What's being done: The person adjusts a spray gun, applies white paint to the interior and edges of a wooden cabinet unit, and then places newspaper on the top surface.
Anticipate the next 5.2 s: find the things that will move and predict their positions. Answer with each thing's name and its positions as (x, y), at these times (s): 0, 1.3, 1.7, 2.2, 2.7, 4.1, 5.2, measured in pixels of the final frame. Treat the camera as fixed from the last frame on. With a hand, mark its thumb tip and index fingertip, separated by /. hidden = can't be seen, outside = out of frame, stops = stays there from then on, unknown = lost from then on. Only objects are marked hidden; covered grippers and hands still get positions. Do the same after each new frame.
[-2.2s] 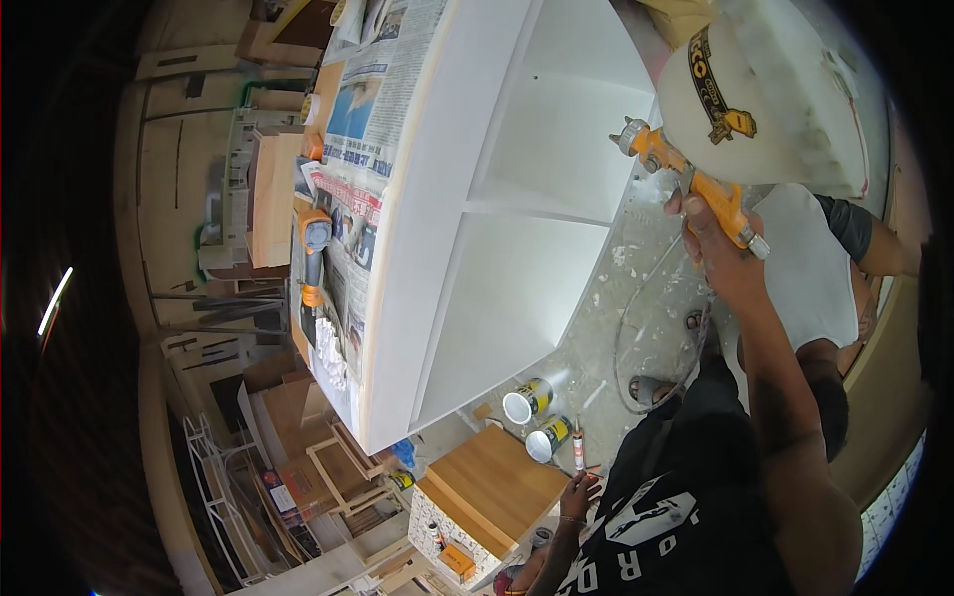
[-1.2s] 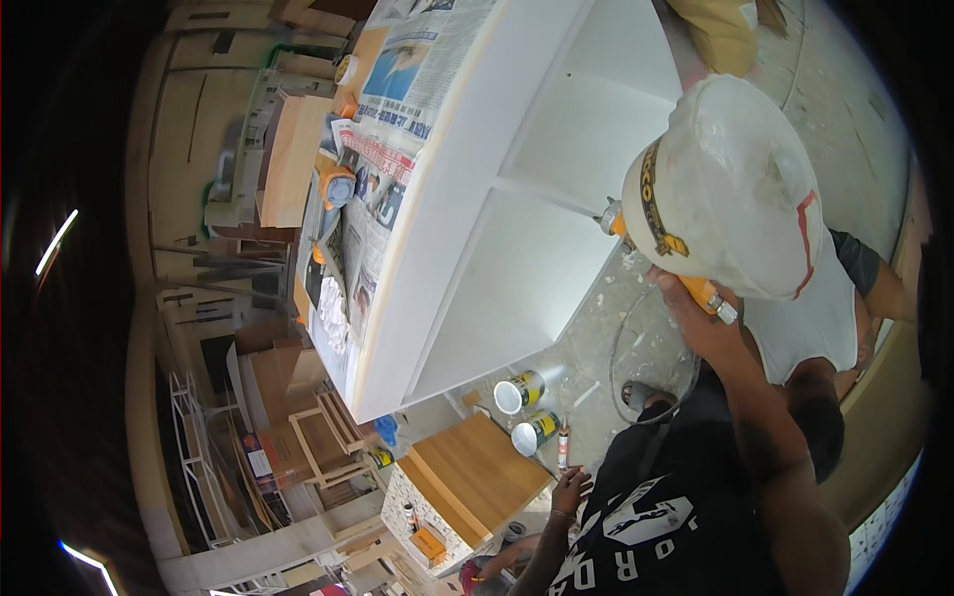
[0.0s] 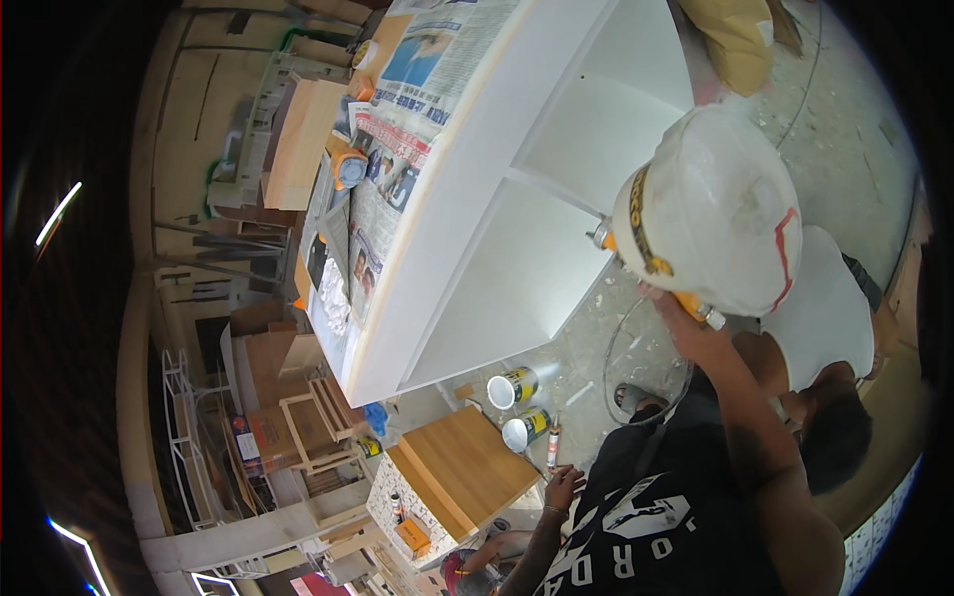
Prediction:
orange spray gun with white paint cup: (693, 231) (704, 169) (671, 219) (689, 214) (667, 247) (582, 357) (442, 496)
left hand: (574, 467)/(574, 462) (569, 466)/(569, 462) (571, 466)/(571, 461) (573, 470)/(572, 466) (572, 464)/(571, 460) (564, 475)/(565, 471) (323, 374)/(319, 366)
right hand: (649, 294)/(644, 285) (659, 234)/(659, 238) (633, 296)/(632, 276) (647, 280)/(643, 271) (630, 323)/(629, 304) (579, 394)/(566, 367) (488, 474)/(465, 454)

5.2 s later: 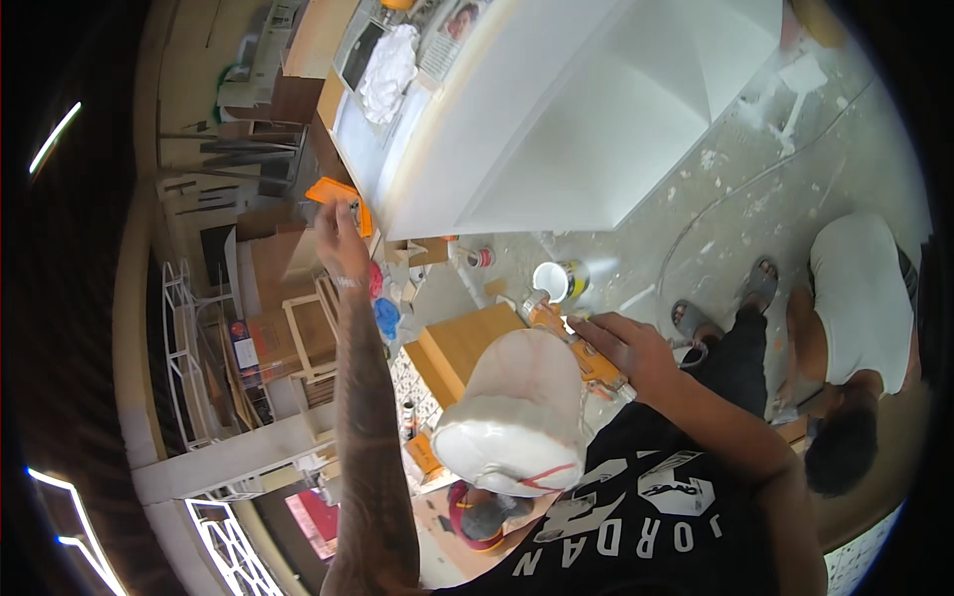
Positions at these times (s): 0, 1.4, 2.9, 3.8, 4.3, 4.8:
orange spray gun with white paint cup: (525, 390) (535, 315) (490, 395) (560, 307) (589, 280) (629, 270)
left hand: (341, 201)/(336, 195) (354, 161)/(343, 149) (357, 161)/(346, 151) (352, 165)/(341, 154) stops
right hand: (599, 354)/(574, 315) (617, 288)/(611, 245) (571, 349)/(540, 325) (635, 278)/(630, 236) (663, 253)/(667, 207) (682, 242)/(693, 194)

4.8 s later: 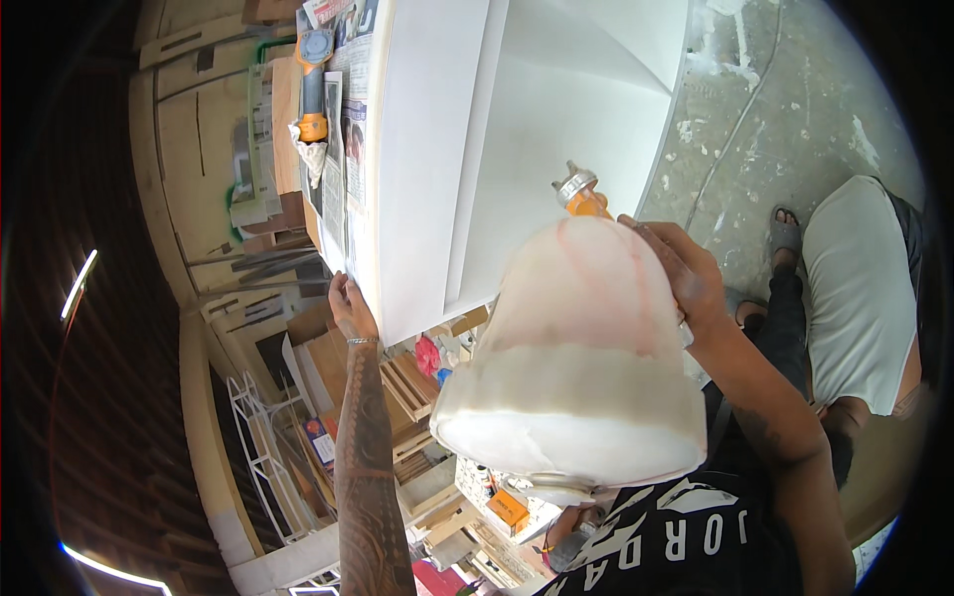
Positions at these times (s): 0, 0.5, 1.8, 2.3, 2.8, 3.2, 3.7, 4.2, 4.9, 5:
orange spray gun with white paint cup: (581, 320) (557, 396) (525, 437) (542, 399) (542, 407) (534, 439) (615, 337) (741, 254) (623, 416) (637, 411)
right hand: (637, 266)/(623, 214) (626, 325)/(599, 297) (595, 368)/(556, 348) (610, 335)/(579, 303) (608, 341)/(582, 311) (604, 371)/(564, 356) (644, 274)/(631, 240) (700, 283)/(690, 259) (610, 375)/(589, 351) (617, 374)/(600, 349)

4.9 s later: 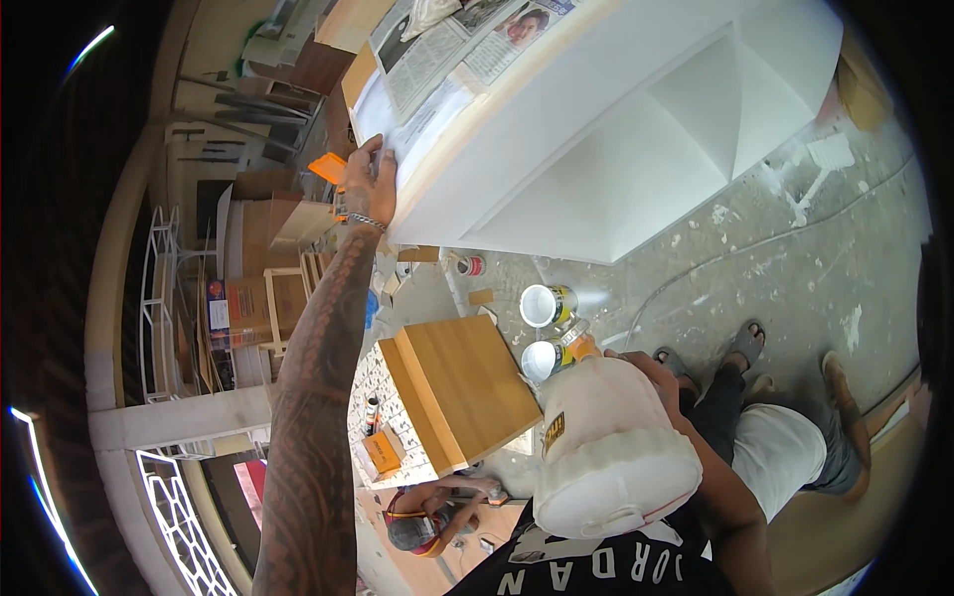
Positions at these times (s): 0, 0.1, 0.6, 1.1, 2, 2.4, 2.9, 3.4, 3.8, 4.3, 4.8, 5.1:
orange spray gun with white paint cup: (608, 425) (617, 425) (726, 373) (818, 328) (892, 212) hidden hidden hidden hidden hidden hidden hidden
left hand: (387, 149)/(378, 135) (390, 147)/(381, 133) (391, 146)/(381, 132) (387, 149)/(377, 134) (375, 163)/(368, 147) (370, 168)/(369, 152) (372, 166)/(370, 149) (366, 177)/(366, 158) stops
right hand: (608, 382)/(607, 351) (612, 384)/(610, 354) (731, 348)/(727, 331) (770, 291)/(769, 263) (848, 199)/(839, 192) unknown

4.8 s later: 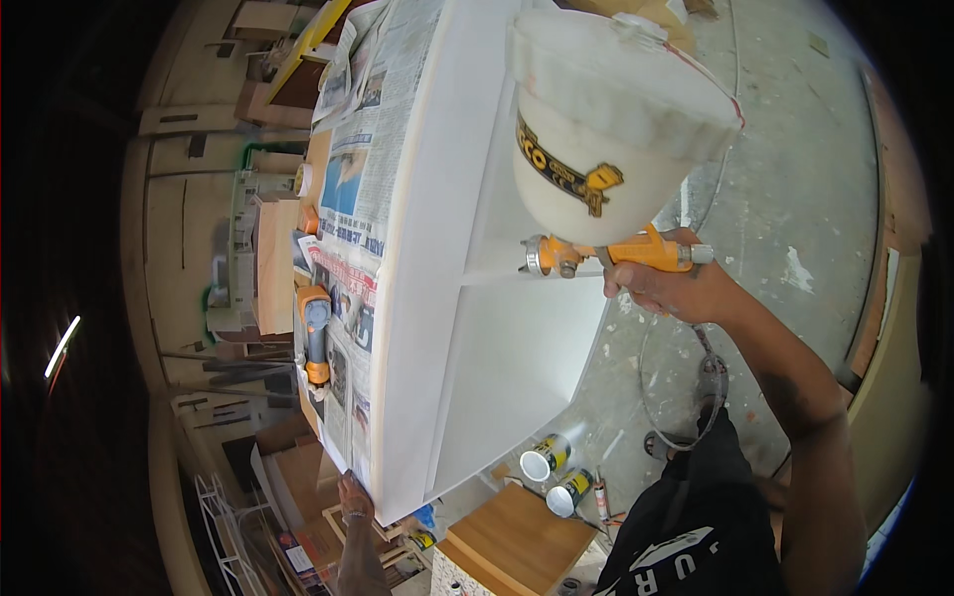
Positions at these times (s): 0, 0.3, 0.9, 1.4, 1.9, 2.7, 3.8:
orange spray gun with white paint cup: (611, 171) (622, 130) (629, 161) (669, 386) (646, 405) (669, 440) (697, 44)
left hand: (354, 479)/(347, 466) (355, 480)/(347, 468) (357, 475)/(348, 463) (369, 467)/(361, 455) (464, 498)/(470, 489) (676, 396)/(684, 374) (718, 23)/(731, 27)
right hand: (614, 266)/(622, 288) (624, 216)/(626, 244) (606, 271)/(605, 269) (649, 443)/(639, 420) (647, 451)/(647, 447) (745, 412)/(703, 394) (754, 28)/(719, 14)

